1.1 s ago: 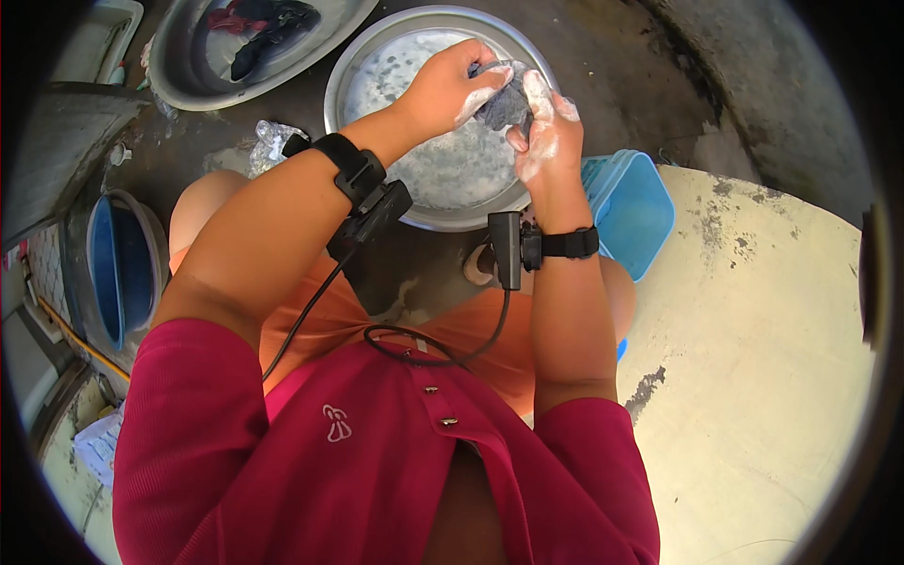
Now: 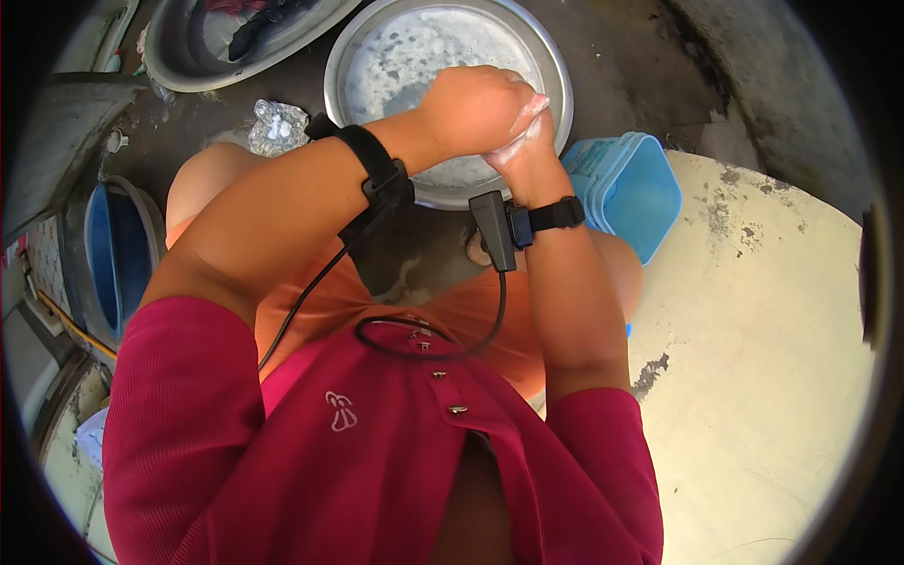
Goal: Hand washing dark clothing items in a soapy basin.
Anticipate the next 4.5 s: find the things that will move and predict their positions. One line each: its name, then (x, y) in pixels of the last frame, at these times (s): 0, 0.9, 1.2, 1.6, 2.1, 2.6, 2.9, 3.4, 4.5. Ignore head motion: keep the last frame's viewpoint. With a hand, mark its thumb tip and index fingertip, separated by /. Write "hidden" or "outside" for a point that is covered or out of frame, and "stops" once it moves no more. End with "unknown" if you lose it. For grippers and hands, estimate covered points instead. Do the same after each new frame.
small dark gray garment: hidden (481, 62) (501, 62) (450, 116) (499, 84) (464, 131) (460, 130) (462, 118) (507, 68)
left hand: (522, 73)/(494, 82) (498, 42)/(496, 45) (498, 37)/(491, 44) (517, 53)/(484, 63) (533, 81)/(498, 93) (500, 63)/(470, 80) (508, 57)/(476, 73) (502, 58)/(491, 62) (496, 63)/(518, 31)
right hand: (509, 68)/(486, 65) (504, 53)/(499, 60) (535, 38)/(525, 32) (509, 40)/(473, 45) (506, 55)/(462, 49) (505, 63)/(465, 57) (507, 61)/(468, 56) (511, 56)/(473, 48) (530, 49)/(503, 43)

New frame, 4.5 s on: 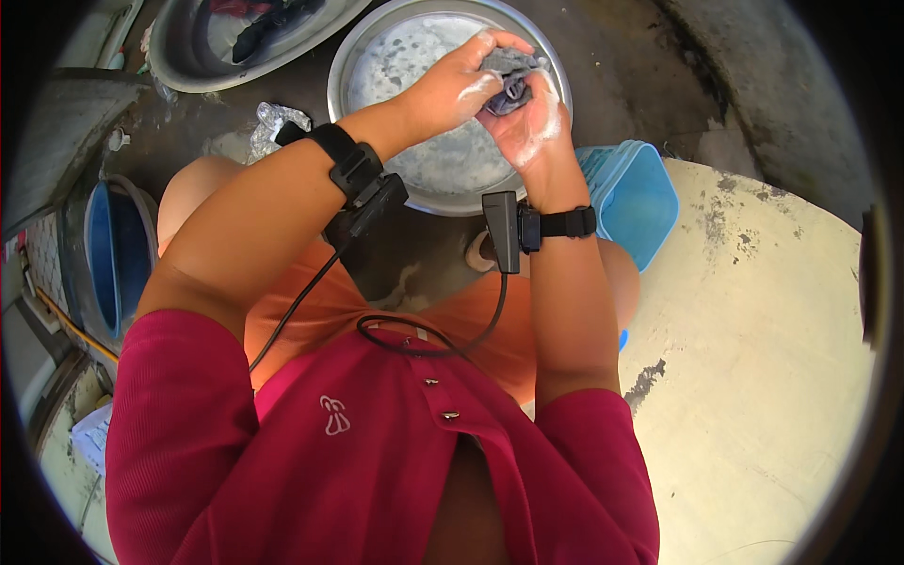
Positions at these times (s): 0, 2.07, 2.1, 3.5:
small dark gray garment: (510, 79) (397, 165) (399, 165) (406, 124)
left hand: (499, 75)/(522, 43) (396, 137)/(402, 127) (397, 133)/(400, 125) (427, 106)/(411, 100)
right hand: (532, 60)/(506, 54) (425, 165)/(440, 157) (421, 162)/(433, 157) (428, 118)/(422, 122)

